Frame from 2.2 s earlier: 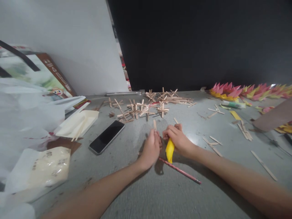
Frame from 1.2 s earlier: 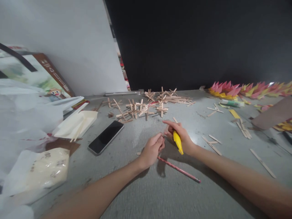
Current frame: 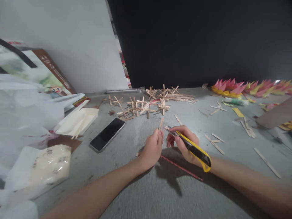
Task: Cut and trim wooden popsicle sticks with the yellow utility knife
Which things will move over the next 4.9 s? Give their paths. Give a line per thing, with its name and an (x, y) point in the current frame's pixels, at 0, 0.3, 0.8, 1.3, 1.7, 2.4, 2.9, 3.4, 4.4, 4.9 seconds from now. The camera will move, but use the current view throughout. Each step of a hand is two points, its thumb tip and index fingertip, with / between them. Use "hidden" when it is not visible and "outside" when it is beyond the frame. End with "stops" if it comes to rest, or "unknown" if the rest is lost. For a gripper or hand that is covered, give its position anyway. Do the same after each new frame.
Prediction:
yellow and black utility knife: (191, 147) (188, 148) (187, 148) (184, 151) (185, 149) (186, 141) (185, 143) (183, 149) (186, 137) (185, 132)
wooden popsicle stick: (161, 126) (162, 127) (162, 127) (162, 128) (161, 127) (159, 126) (158, 125) (159, 125) (158, 125) (166, 131)
right hand: (175, 137)/(171, 132) (173, 138)/(168, 134) (172, 139)/(168, 134) (170, 139)/(167, 135) (171, 136)/(167, 134) (172, 132)/(167, 131) (172, 133)/(167, 131) (168, 138)/(164, 133) (174, 130)/(167, 129) (172, 123)/(169, 124)

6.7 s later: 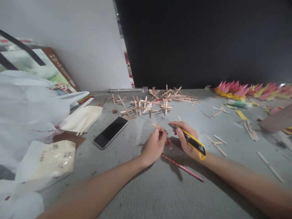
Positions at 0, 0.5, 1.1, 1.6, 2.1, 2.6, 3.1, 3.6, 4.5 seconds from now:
yellow and black utility knife: (190, 140) (187, 144) (190, 141) (189, 136) (192, 146) (190, 149) (188, 151) (188, 143) (188, 148)
wooden popsicle stick: (159, 128) (161, 129) (165, 124) (172, 133) (166, 124) (167, 125) (166, 126) (164, 124) (164, 124)
left hand: (167, 130)/(166, 135) (170, 133)/(165, 134) (168, 129)/(166, 133) (172, 134)/(172, 142) (167, 131)/(167, 137) (166, 132)/(167, 137) (164, 133)/(165, 138) (165, 130)/(165, 138) (166, 130)/(166, 138)
right hand: (177, 129)/(172, 125) (173, 136)/(171, 132) (177, 130)/(176, 124) (176, 125)/(176, 127) (177, 135)/(174, 131) (175, 137)/(173, 133) (173, 137)/(171, 135) (174, 131)/(172, 132) (174, 135)/(173, 133)

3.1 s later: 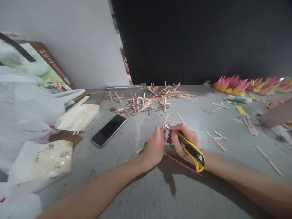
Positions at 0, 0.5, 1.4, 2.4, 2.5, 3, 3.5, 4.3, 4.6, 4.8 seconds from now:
yellow and black utility knife: (188, 147) (188, 140) (187, 145) (185, 140) (186, 141) (189, 138) (184, 137) (184, 133) stops
wooden popsicle stick: (165, 123) (163, 122) (163, 121) (162, 121) (161, 120) (157, 119) (167, 126) (167, 126) (167, 125) (168, 123)
left hand: (163, 130)/(164, 135) (164, 127)/(164, 135) (164, 127)/(165, 135) (163, 127)/(164, 135) (164, 126)/(164, 135) (159, 124)/(161, 132) (167, 131)/(168, 137) stops
right hand: (172, 134)/(170, 132) (172, 128)/(171, 129) (173, 132)/(172, 130) (171, 128)/(170, 128) (171, 127)/(170, 128) (175, 127)/(172, 126) (167, 127)/(169, 130) (168, 126)/(169, 129) (167, 128)/(169, 129) (168, 129)/(169, 129)

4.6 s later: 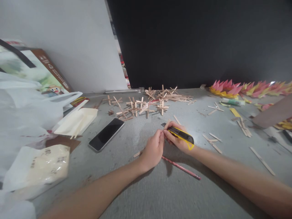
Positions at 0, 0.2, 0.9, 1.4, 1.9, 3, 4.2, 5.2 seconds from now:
yellow and black utility knife: (180, 135) (180, 134) (185, 136) (184, 144) (183, 147) (183, 137) (183, 144) (183, 147)
wooden popsicle stick: (165, 128) (165, 127) (165, 126) (162, 124) stops
left hand: (164, 133)/(165, 142) (164, 133)/(164, 142) (163, 132)/(165, 140) (162, 130)/(162, 139) (161, 131)/(162, 139) (161, 128)/(162, 138) (161, 130)/(162, 139) (161, 132)/(161, 140)
right hand: (164, 131)/(166, 132) (165, 132)/(166, 132) (170, 126)/(169, 128) (169, 133)/(167, 130) (168, 135)/(166, 131) (170, 128)/(167, 127) (168, 132)/(167, 129) (167, 133)/(166, 132)

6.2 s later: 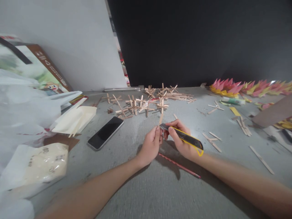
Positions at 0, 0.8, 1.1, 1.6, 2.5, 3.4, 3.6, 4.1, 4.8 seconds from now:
yellow and black utility knife: (184, 137) (185, 144) (184, 145) (185, 144) (188, 143) (187, 146) (189, 146) (189, 144) (186, 136)
left hand: (161, 127)/(161, 137) (161, 128)/(160, 138) (161, 129)/(161, 139) (161, 130)/(161, 140) (166, 132)/(163, 144) (165, 131)/(163, 142) (165, 131)/(162, 142) (162, 129)/(161, 142) (162, 126)/(163, 139)
right hand: (169, 128)/(167, 128) (169, 133)/(168, 129) (169, 133)/(167, 129) (169, 135)/(167, 132) (171, 131)/(171, 127) (171, 135)/(169, 132) (172, 133)/(171, 132) (171, 131)/(171, 133) (172, 128)/(169, 129)

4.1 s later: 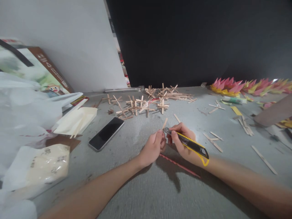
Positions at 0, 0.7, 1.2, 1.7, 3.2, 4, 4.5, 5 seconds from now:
yellow and black utility knife: (189, 144) (187, 137) (180, 149) (187, 147) (176, 145) (194, 144) (188, 144) (187, 144)
left hand: (163, 129)/(161, 142) (163, 126)/(164, 139) (163, 126)/(157, 136) (163, 127)/(159, 137) (165, 129)/(161, 140) (162, 128)/(157, 138) (164, 128)/(160, 139) (164, 128)/(160, 140)
right hand: (172, 132)/(171, 133) (173, 128)/(170, 129) (166, 137)/(164, 133) (172, 135)/(169, 131) (167, 131)/(166, 131) (181, 134)/(169, 132) (171, 132)/(168, 128) (170, 133)/(166, 130)

